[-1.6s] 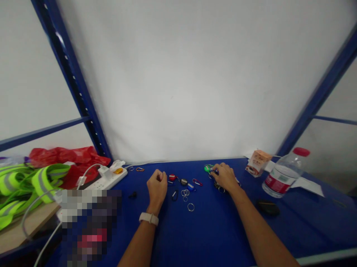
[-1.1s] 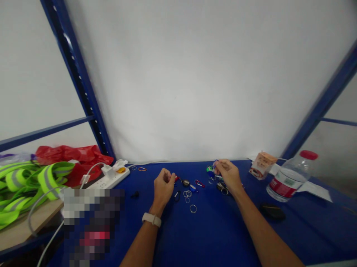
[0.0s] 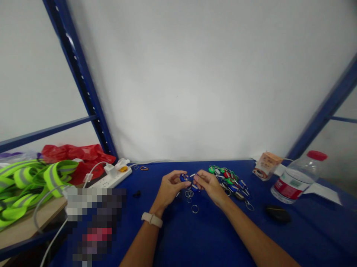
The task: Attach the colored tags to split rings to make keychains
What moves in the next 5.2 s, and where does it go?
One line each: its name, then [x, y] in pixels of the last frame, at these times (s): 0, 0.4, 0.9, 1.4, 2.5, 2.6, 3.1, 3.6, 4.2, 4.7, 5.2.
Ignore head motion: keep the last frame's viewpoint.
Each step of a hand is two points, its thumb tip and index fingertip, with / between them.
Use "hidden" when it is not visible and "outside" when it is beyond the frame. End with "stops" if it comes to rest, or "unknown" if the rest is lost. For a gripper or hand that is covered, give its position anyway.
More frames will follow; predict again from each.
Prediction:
blue tag: [184, 177] [166, 168] [173, 171] [180, 175] hidden hidden hidden hidden hidden [174, 177] [171, 176]
blue carabiner clip: [193, 176] [202, 170] [192, 203] stops
metal split ring: hidden [172, 166] [179, 178] [186, 180] [187, 181] [188, 182] [190, 183] [190, 184] [189, 182] [187, 195] [184, 201]
left hand: [190, 184]/[187, 173] [174, 170]/[171, 164] [178, 172]/[176, 167] [185, 177]/[184, 172] [190, 181]/[188, 185] [190, 182]/[189, 186] [191, 183]/[190, 184] [191, 184]/[190, 187] [190, 182]/[189, 184] [183, 180]/[181, 171] [176, 177]/[176, 170]
right hand: [194, 176]/[196, 181] [200, 172]/[202, 178] [191, 186]/[193, 189] [189, 183]/[189, 185] [189, 180]/[190, 183] [189, 182]/[189, 182] [192, 179]/[195, 185] [190, 180]/[192, 187] [190, 178]/[197, 186] [188, 196]/[194, 198] [196, 177]/[197, 181]

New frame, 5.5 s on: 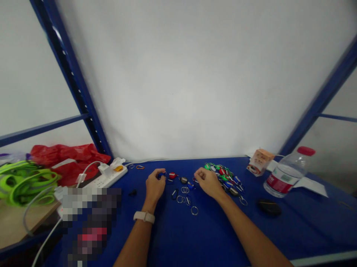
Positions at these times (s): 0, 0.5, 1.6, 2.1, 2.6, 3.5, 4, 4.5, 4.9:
red carabiner clip: hidden [196, 181] [194, 175] [184, 181] [183, 181] [185, 178] [193, 175] [186, 175] [186, 175]
metal split ring: hidden hidden hidden [182, 181] [182, 181] [183, 179] [173, 181] [163, 183] [168, 194]
left hand: [163, 177]/[166, 170] [156, 176]/[160, 169] [172, 178]/[177, 176] [182, 180]/[182, 184] [181, 179]/[180, 184] [181, 178]/[182, 181] [164, 170]/[166, 174] [159, 171]/[161, 174] [163, 170]/[165, 175]
right hand: [196, 173]/[196, 177] [201, 173]/[197, 173] [196, 176]/[196, 177] [189, 179]/[188, 181] [186, 183]/[187, 184] [188, 180]/[189, 184] [195, 176]/[195, 178] [197, 176]/[193, 176] [192, 177]/[190, 178]

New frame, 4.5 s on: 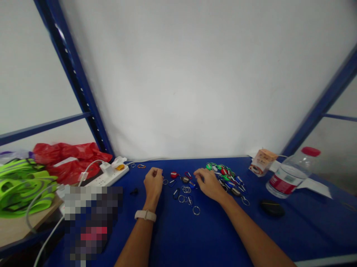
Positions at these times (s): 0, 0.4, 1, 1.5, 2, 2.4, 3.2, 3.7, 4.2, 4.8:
blue carabiner clip: [190, 200] [190, 200] [190, 200] [190, 200] [190, 200] [190, 200] [189, 186] [186, 178] stops
black carabiner clip: [176, 194] [176, 194] [176, 193] [176, 189] [176, 184] stops
metal split ring: [165, 182] [170, 193] [170, 193] [175, 201] [179, 199] stops
left hand: [160, 170]/[162, 174] [165, 169]/[166, 175] [165, 171]/[166, 177] [173, 171]/[173, 180] [176, 168]/[174, 183] [175, 170]/[173, 182] [180, 174]/[178, 182] [185, 178]/[184, 179] [183, 177]/[181, 181] [183, 178]/[183, 176]
right hand: [199, 175]/[194, 175] [194, 176]/[192, 177] [183, 190]/[179, 191] [183, 188]/[176, 186] [194, 173]/[190, 175] [192, 198]/[189, 196] [191, 186]/[193, 187] [188, 180]/[190, 181] [190, 179]/[188, 178] [188, 182]/[187, 184]

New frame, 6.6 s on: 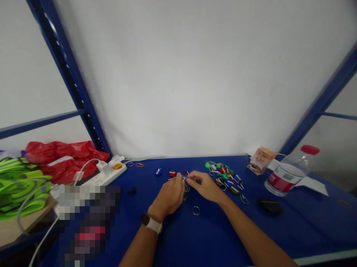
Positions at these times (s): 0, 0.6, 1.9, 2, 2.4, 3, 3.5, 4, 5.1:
silver tag: hidden hidden hidden hidden hidden [206, 162] [186, 178] [182, 172] [178, 172]
silver carabiner clip: hidden hidden hidden hidden hidden [202, 166] [188, 186] hidden [184, 179]
left hand: [184, 183]/[183, 183] [175, 177]/[178, 176] [170, 175]/[171, 177] [169, 174]/[170, 176] [157, 167]/[161, 169] [160, 167]/[158, 164] [188, 182]/[189, 174] [184, 177]/[183, 170] [180, 171]/[181, 167]
right hand: [187, 179]/[186, 182] [193, 171]/[195, 177] [211, 168]/[214, 167] [210, 167]/[214, 166] [212, 167]/[215, 168] [208, 160]/[205, 160] [188, 175]/[188, 169] [184, 179]/[184, 175] [185, 178]/[188, 181]

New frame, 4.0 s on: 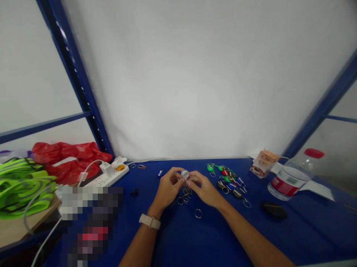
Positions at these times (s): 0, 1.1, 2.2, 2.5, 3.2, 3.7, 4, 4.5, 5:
silver tag: [185, 174] [181, 174] [174, 171] [180, 174] [183, 182] [181, 183] [180, 183] [182, 185] hidden
silver carabiner clip: hidden [187, 182] [202, 176] hidden hidden hidden hidden hidden hidden
left hand: [187, 179]/[185, 172] [183, 173]/[183, 169] [177, 169]/[175, 165] [183, 174]/[181, 169] [190, 184]/[187, 179] [190, 183]/[187, 179] [190, 184]/[187, 180] [190, 186]/[190, 181] [190, 183]/[191, 183]
right hand: [187, 181]/[186, 177] [188, 180]/[190, 183] [203, 173]/[201, 174] [188, 181]/[186, 182] [188, 179]/[188, 183] [189, 180]/[187, 179] [190, 182]/[187, 183] [193, 179]/[193, 182] [189, 177]/[190, 184]

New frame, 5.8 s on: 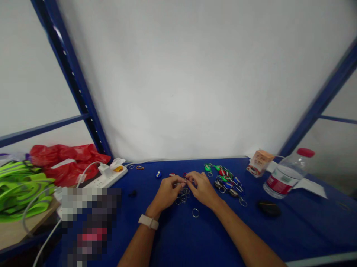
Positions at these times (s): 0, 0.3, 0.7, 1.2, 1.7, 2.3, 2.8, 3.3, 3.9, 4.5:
blue tag: [190, 186] [190, 186] [190, 186] [190, 186] [190, 186] [190, 186] [190, 186] [190, 186] [191, 184] [184, 178]
left hand: [186, 184]/[188, 184] [186, 183]/[188, 184] [185, 183]/[186, 183] [185, 185]/[188, 187] [163, 175]/[163, 167] [165, 177]/[165, 172] [163, 177]/[163, 171] [161, 180]/[167, 174] [165, 183]/[175, 179] [162, 179]/[169, 174]
right hand: [188, 181]/[185, 180] [188, 181]/[185, 182] [187, 177]/[187, 181] [185, 178]/[184, 182] [188, 184]/[188, 188] [185, 189]/[188, 194] [186, 189]/[192, 196] [196, 174]/[194, 180] [193, 187]/[195, 191] [192, 182]/[188, 181]

